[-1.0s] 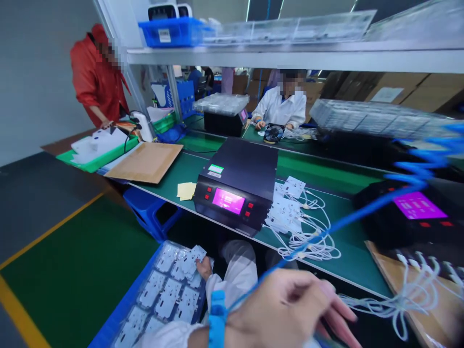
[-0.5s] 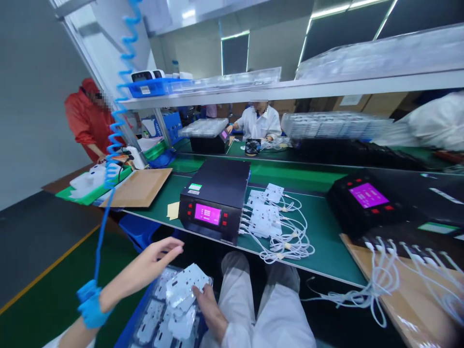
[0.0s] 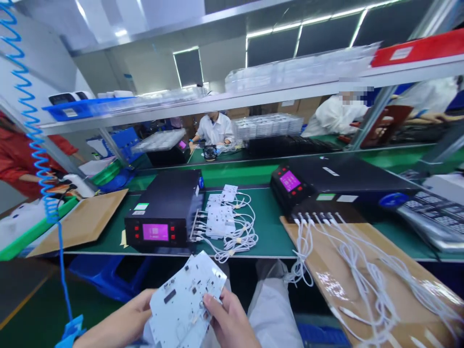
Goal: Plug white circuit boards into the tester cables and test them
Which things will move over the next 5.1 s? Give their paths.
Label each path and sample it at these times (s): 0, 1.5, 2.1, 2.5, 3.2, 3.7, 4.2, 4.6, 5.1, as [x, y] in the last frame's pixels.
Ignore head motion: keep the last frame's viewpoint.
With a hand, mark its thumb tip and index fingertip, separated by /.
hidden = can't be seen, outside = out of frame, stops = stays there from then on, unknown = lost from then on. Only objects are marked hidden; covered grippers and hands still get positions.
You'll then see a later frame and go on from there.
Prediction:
stack of white circuit boards: [187, 302] [257, 185] [257, 186] [257, 187] [232, 231] [230, 228] [228, 225] [233, 223] [260, 242]
white tester cable: [296, 271] [296, 271] [296, 271] [296, 271] [296, 271] [293, 270] [292, 274] [273, 269] [294, 242]
left hand: [174, 306]/[183, 298] [179, 176]/[177, 175] [177, 177]/[178, 177] [175, 172]/[176, 173] [231, 228]/[229, 213] unknown
right hand: [205, 294]/[201, 283] [262, 181]/[264, 183] unknown

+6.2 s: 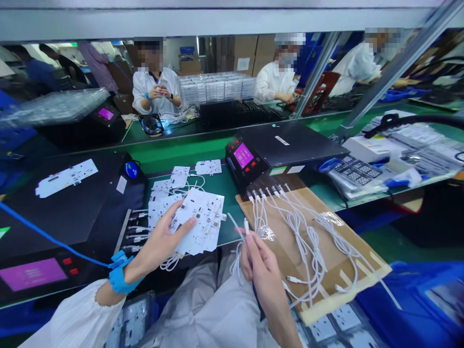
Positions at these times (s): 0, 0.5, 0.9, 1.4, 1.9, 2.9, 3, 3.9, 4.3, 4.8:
stack of white circuit boards: [198, 221] [196, 227] [200, 234] [202, 236] [201, 239] [200, 235] [200, 234] [214, 248] [217, 244] [215, 237]
white tester cable: [241, 233] [232, 243] [228, 257] [233, 250] [232, 252] [228, 253] [228, 253] [248, 243] [243, 236] [242, 240]
left hand: [196, 214]/[187, 199] [197, 218]/[190, 200] [201, 225]/[196, 204] [202, 228]/[197, 206] [202, 228]/[198, 210] [201, 223]/[200, 207] [201, 223]/[200, 207] [213, 252]/[217, 234] [210, 252]/[218, 246] [214, 247]/[217, 238]
right hand: [244, 233]/[231, 233] [228, 249]/[221, 252] [221, 260]/[217, 274] [223, 256]/[222, 264] [223, 256]/[221, 269] [234, 267]/[228, 255] [240, 267]/[231, 255] [220, 246]/[216, 241] [218, 246]/[214, 240] [215, 237]/[216, 232]

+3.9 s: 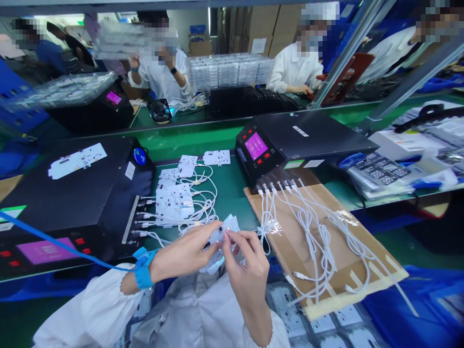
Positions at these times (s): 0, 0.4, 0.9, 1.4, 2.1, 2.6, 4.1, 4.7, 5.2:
stack of white circuit boards: [221, 240] [225, 236] [223, 229] [222, 229] [191, 198] [203, 211] [247, 237] [250, 240] [250, 241]
white tester cable: [260, 238] [258, 230] [257, 234] [257, 238] [228, 243] [235, 234] stops
white tester cable: [307, 237] [307, 237] [307, 237] [307, 237] [307, 237] [301, 235] [296, 241] [300, 250] [299, 255]
left hand: [220, 244]/[224, 226] [217, 243]/[225, 238] [221, 239]/[224, 230] [224, 226]/[224, 221] [197, 206]/[189, 187] [207, 212]/[202, 196] [247, 231]/[238, 209] [250, 234]/[243, 211] [251, 237]/[241, 212]
right hand: [228, 239]/[225, 233] [226, 238]/[222, 232] [224, 229]/[224, 225] [227, 216]/[225, 216] [250, 196]/[246, 196] [277, 252]/[272, 247] [300, 257]/[294, 250] [299, 257]/[294, 251] [294, 258]/[290, 250]

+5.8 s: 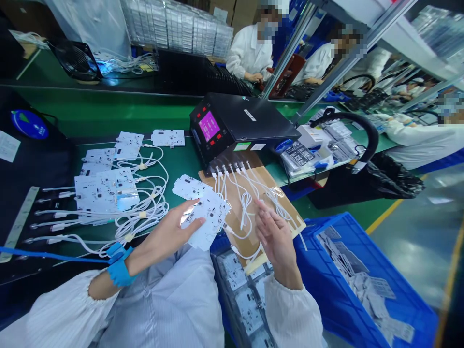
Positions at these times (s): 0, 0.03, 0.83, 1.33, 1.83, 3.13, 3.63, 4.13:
stack of white circuit boards: [207, 218] [208, 218] [215, 227] [220, 232] [229, 225] [167, 131] [157, 95] [219, 243]
white tester cable: [242, 228] [242, 228] [241, 206] [244, 205] [253, 216] stops
white tester cable: [255, 215] [255, 215] [255, 215] [255, 215] [255, 215] [255, 215] [294, 252] [287, 318]
left hand: [206, 216]/[201, 199] [207, 216]/[202, 200] [224, 222]/[222, 209] [230, 224]/[226, 211] [238, 223]/[233, 213] [181, 123]/[169, 123] [174, 89]/[162, 83] [240, 259]/[227, 234]
right hand: [264, 211]/[251, 201] [266, 208]/[252, 198] [228, 213]/[223, 212] [230, 214]/[226, 212] [229, 253]/[229, 240] [270, 272]/[256, 258] [281, 247]/[278, 242] [271, 240]/[267, 232]

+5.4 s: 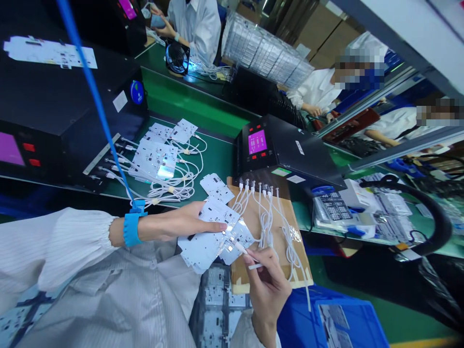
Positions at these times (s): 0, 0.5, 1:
stack of white circuit boards: [212, 232] [217, 234] [218, 240]
white tester cable: [252, 255] [258, 258] [260, 266]
left hand: [233, 229]/[226, 220] [237, 229]/[230, 222] [239, 237]/[233, 221]

